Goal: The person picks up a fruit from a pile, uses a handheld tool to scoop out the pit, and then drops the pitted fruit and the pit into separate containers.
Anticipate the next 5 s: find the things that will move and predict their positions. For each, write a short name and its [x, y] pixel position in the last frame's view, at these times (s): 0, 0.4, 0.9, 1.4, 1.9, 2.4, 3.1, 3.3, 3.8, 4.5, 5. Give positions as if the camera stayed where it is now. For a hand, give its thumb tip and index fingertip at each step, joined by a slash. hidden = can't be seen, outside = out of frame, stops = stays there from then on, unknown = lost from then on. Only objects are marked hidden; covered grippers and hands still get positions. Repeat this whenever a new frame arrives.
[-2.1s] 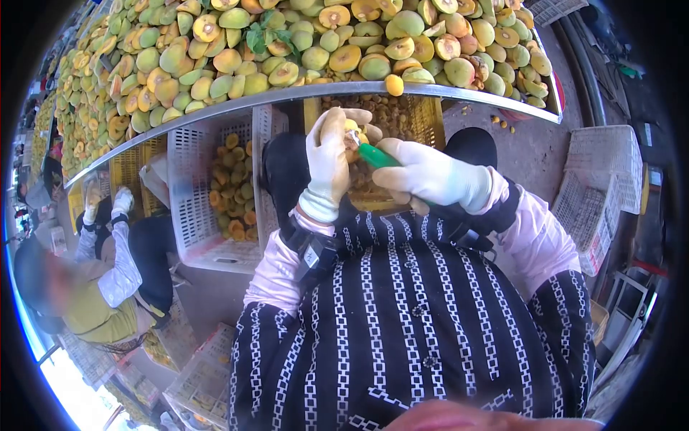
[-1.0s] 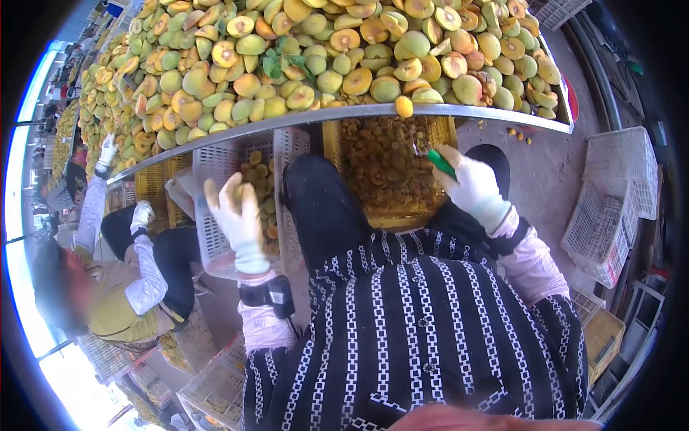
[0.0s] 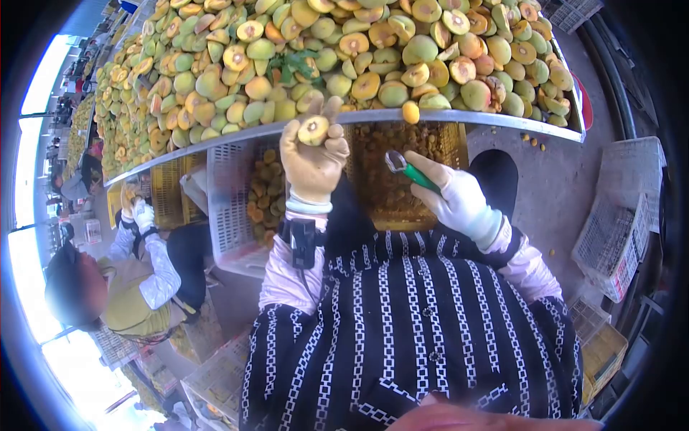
green-handled pitting tool: [415, 173] [405, 193] [403, 194] [390, 194] [389, 217] [390, 191] [390, 202] [389, 195] [391, 206] [406, 177] [411, 170]
small yellow-green peach half: [313, 130] [370, 173] [379, 173] [377, 188] [366, 188] [368, 180] [366, 187] [367, 179] [373, 189] [357, 166] [377, 164]
left hand: [292, 120]/[319, 97] [350, 155]/[377, 139] [399, 170]/[380, 145] [359, 158]/[387, 168] [335, 161]/[372, 169] [344, 159]/[371, 155] [353, 154]/[383, 171] [341, 157]/[374, 155] [363, 159]/[387, 176] [337, 155]/[361, 146] [359, 164]/[368, 149]
right hand: [417, 192]/[413, 154] [419, 211]/[408, 173] [413, 210]/[403, 177] [407, 229]/[392, 188] [391, 232]/[376, 191] [397, 213]/[399, 187] [390, 233]/[392, 218] [387, 226]/[391, 208] [387, 236]/[388, 221] [399, 194]/[411, 189] [400, 188]/[403, 173]

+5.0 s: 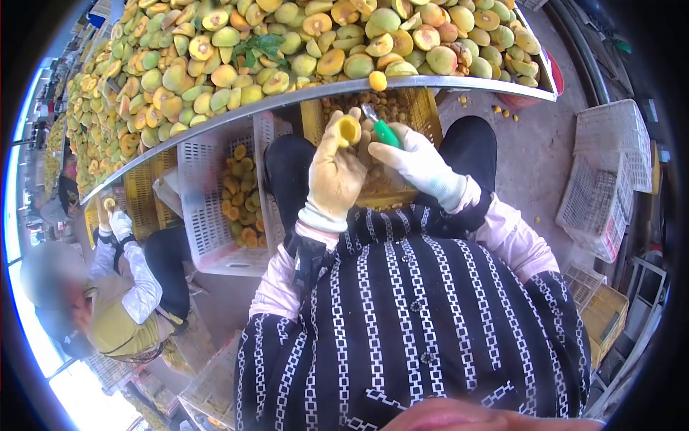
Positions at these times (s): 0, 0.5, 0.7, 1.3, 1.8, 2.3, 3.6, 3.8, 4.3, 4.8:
green-handled pitting tool: [383, 131] [413, 143] [449, 132] [445, 133] [459, 150] [446, 168] [390, 183] [383, 192] [362, 187] [375, 170]
yellow peach half: hidden hidden hidden [274, 37] [388, 115] [416, 178] [364, 172] [356, 177] [338, 171] [349, 156]
left hand: [329, 132]/[337, 116] [235, 111]/[218, 100] [256, 35]/[236, 27] [266, 34]/[270, 29] [371, 125]/[377, 89] [426, 214]/[407, 134] [334, 158]/[369, 136] [317, 155]/[364, 143] [312, 143]/[352, 154] [324, 140]/[351, 131]
right hand: [374, 149]/[375, 137] [407, 157]/[406, 144] [439, 142]/[437, 129] [442, 144]/[442, 120] [446, 167]/[446, 130] [435, 176]/[417, 159] [390, 200]/[401, 181] [385, 210]/[392, 190] [362, 209]/[362, 186] [369, 191]/[379, 185]

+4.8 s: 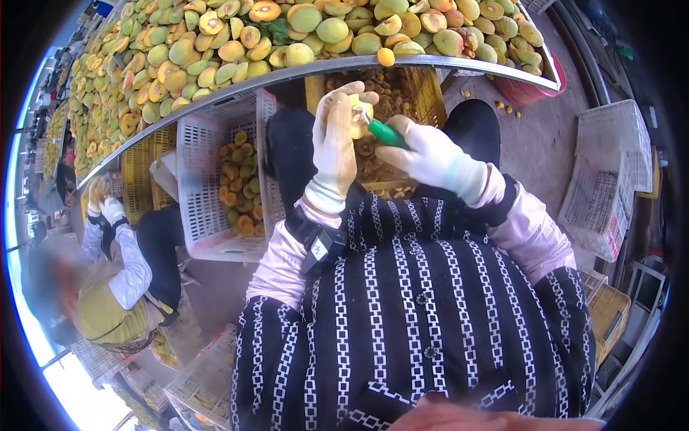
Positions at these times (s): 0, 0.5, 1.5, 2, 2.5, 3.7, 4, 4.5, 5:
green-handled pitting tool: [384, 133] [372, 156] [388, 121] [379, 139] [378, 158] [391, 153] [395, 150] [418, 126] [428, 112]
yellow peach half: [358, 115] [348, 127] [341, 122] [353, 129] [354, 133] [358, 137] [280, 124] hidden hidden
green-skinned peach half: [306, 18] [306, 18] [306, 18] [306, 18] [306, 18] [306, 18] [306, 18] [308, 17] [278, 41]
left hand: [333, 95]/[361, 93] [330, 107]/[347, 107] [311, 106]/[343, 97] [330, 121]/[348, 102] [321, 107]/[360, 111] [330, 104]/[371, 119] [252, 104]/[281, 105] [300, 39]/[299, 12] [262, 29]/[280, 17]
right hand: [379, 153]/[388, 150] [367, 174]/[373, 177] [382, 139]/[388, 121] [374, 160]/[389, 147] [377, 176]/[387, 161] [392, 170]/[385, 131] [408, 161]/[406, 141] [420, 141]/[419, 113] [433, 130]/[428, 98]

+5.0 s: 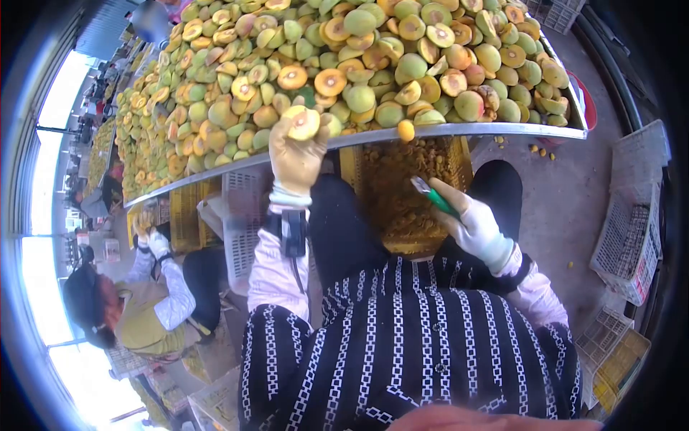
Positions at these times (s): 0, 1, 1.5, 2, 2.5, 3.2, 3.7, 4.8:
green-handled pitting tool: [437, 198] [415, 243] [384, 252] [375, 246] [378, 238] [433, 204] [394, 220] [408, 208]
green-skinned peach half: [301, 123] [370, 254] [349, 250] [343, 237] [349, 223] [356, 178] [367, 212] [370, 226]
left hand: [282, 117]/[300, 99] [335, 212]/[378, 198] [316, 216]/[352, 192] [320, 206]/[350, 192] [331, 193]/[362, 187] [342, 150]/[358, 149] [338, 183]/[375, 170] [355, 183]/[394, 206]
right hand: [441, 216]/[438, 185] [423, 259]/[390, 231] [381, 268]/[366, 226] [377, 265]/[356, 222] [379, 261]/[364, 221] [431, 213]/[420, 181] [393, 234]/[382, 200] [425, 217]/[389, 201]

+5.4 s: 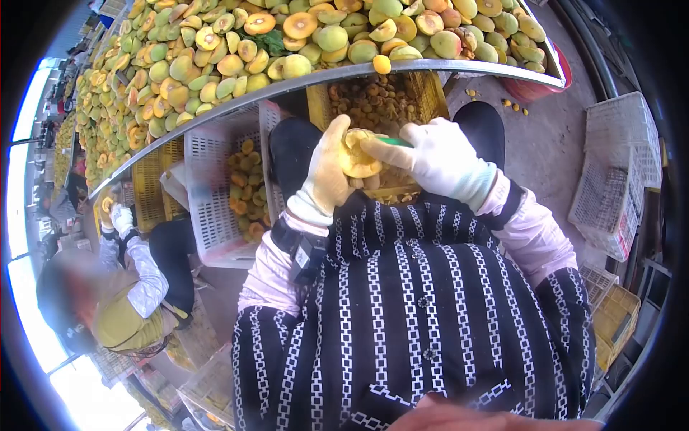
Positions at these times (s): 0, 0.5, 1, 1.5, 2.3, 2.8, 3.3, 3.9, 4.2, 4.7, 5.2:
green-handled pitting tool: [390, 141] [394, 131] [443, 136] [370, 133] [369, 160] [382, 157] [381, 166] [361, 156] [408, 125] [368, 165] [376, 159]
large green-skinned peach half: [332, 38] [332, 38] [301, 33] [345, 129] [363, 157] [356, 141] [357, 150] [345, 128] [330, 116] [340, 141] [334, 142]
left hand: [333, 118]/[374, 139] [273, 93]/[257, 81] [294, 32]/[299, 18] [309, 110]/[347, 92] [333, 114]/[375, 126] [336, 115]/[358, 110] [334, 118]/[365, 124] [313, 109]/[340, 104] [298, 103]/[329, 94] [301, 117]/[345, 111] [297, 114]/[344, 118]
right hand: [412, 148]/[374, 134] [421, 148]/[397, 127] [445, 152]/[440, 118] [399, 171]/[377, 126] [397, 196]/[370, 154] [388, 181]/[377, 140] [381, 198]/[387, 183] [361, 184]/[368, 183] [402, 141]/[411, 126] [375, 181]/[382, 161] [397, 164]/[385, 144]

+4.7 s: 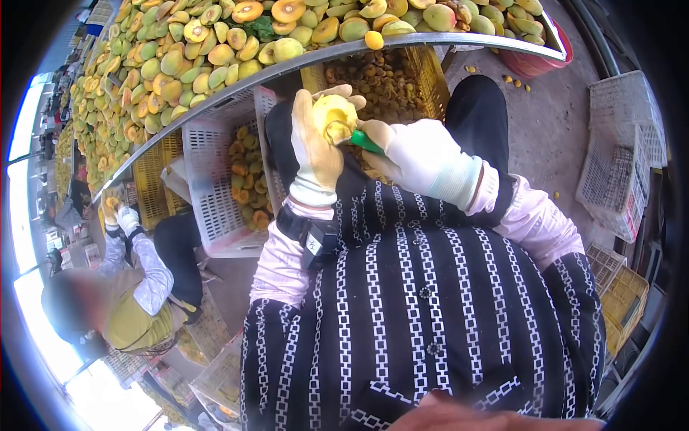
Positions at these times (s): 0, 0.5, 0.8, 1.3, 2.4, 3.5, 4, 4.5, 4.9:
green-handled pitting tool: [364, 140] [372, 134] [377, 131] [373, 139] [391, 100] [388, 122] [374, 131] [403, 127] [384, 147]
large orange peach half: [289, 10] [289, 10] [289, 10] [289, 10] [289, 10] [242, 102] [337, 123] [353, 120] [350, 120]
left hand: [291, 96]/[338, 88] [288, 94]/[337, 95] [304, 92]/[354, 105] [289, 94]/[340, 98] [270, 42]/[253, 25] [220, 110]/[243, 79] [278, 102]/[335, 75] [301, 100]/[357, 79] [330, 94]/[354, 86]
right hand: [373, 157]/[378, 136] [394, 138]/[381, 118] [401, 133]/[383, 112] [386, 149]/[372, 122] [396, 112]/[389, 83] [402, 135]/[380, 100] [420, 159]/[387, 121] [414, 152]/[368, 111] [391, 165]/[362, 114]

